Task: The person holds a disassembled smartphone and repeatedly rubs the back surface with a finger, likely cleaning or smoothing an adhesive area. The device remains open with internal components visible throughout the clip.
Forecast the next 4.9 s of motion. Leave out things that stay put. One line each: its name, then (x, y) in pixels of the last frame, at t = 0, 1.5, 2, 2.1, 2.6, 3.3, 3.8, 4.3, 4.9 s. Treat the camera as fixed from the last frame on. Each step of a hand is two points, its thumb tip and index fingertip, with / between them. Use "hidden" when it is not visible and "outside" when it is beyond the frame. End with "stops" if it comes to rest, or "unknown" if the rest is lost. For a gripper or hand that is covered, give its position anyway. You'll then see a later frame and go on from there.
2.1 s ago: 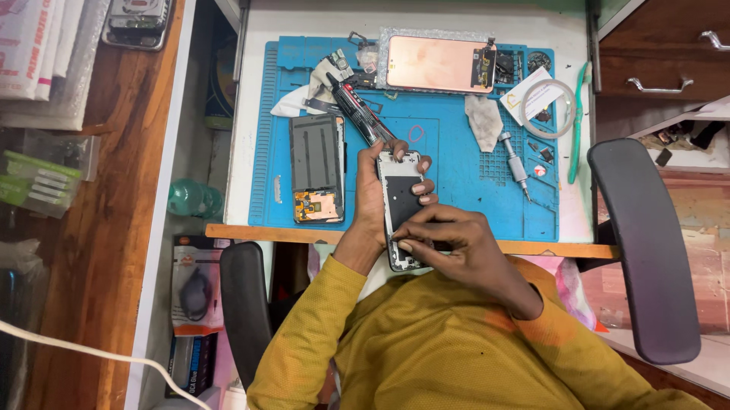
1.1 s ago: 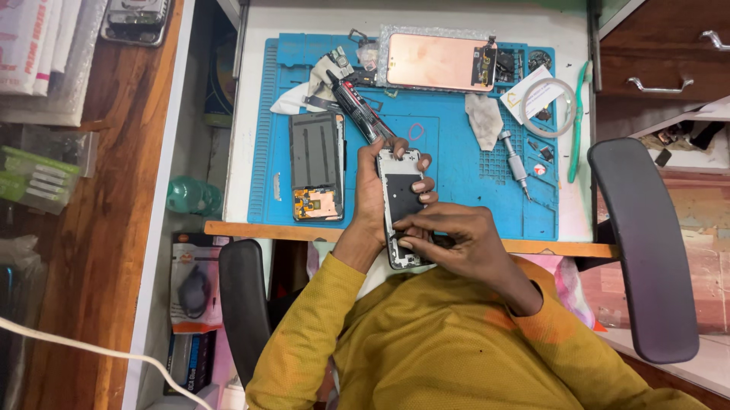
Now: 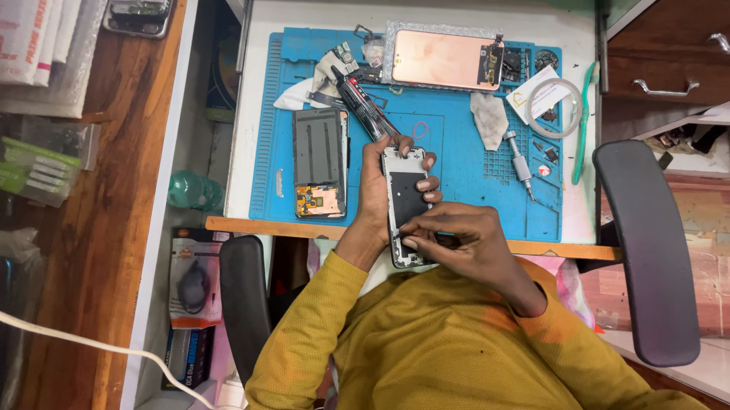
right hand: (412, 243)/(409, 226) (409, 253)/(402, 236) (413, 247)/(404, 234) (411, 245)/(404, 230) (408, 258)/(395, 243) (410, 252)/(401, 238) (395, 256)/(395, 237) (666, 136)/(652, 142) (599, 139)/(594, 164)

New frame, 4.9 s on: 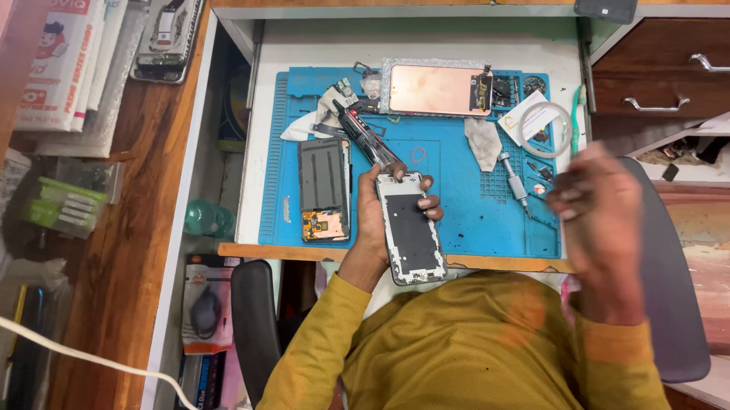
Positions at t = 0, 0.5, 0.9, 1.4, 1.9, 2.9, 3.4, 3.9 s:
open smartphone chassis with black and silver interior: (409, 229) (406, 221) (417, 193) (400, 193) (401, 196) (397, 197) (401, 202) (402, 203)
left hand: (378, 162)/(398, 182) (357, 157)/(395, 161) (361, 160)/(422, 141) (346, 158)/(370, 123) (349, 155)/(383, 126) (351, 154)/(378, 132) (370, 156)/(385, 142) (373, 155)/(390, 141)
right hand: (583, 155)/(580, 178) (430, 241)/(456, 265) (446, 214)/(440, 231) (473, 206)/(465, 200) (407, 234)/(401, 214) (398, 238)/(393, 223) (399, 243)/(393, 229) (398, 249)/(391, 234)

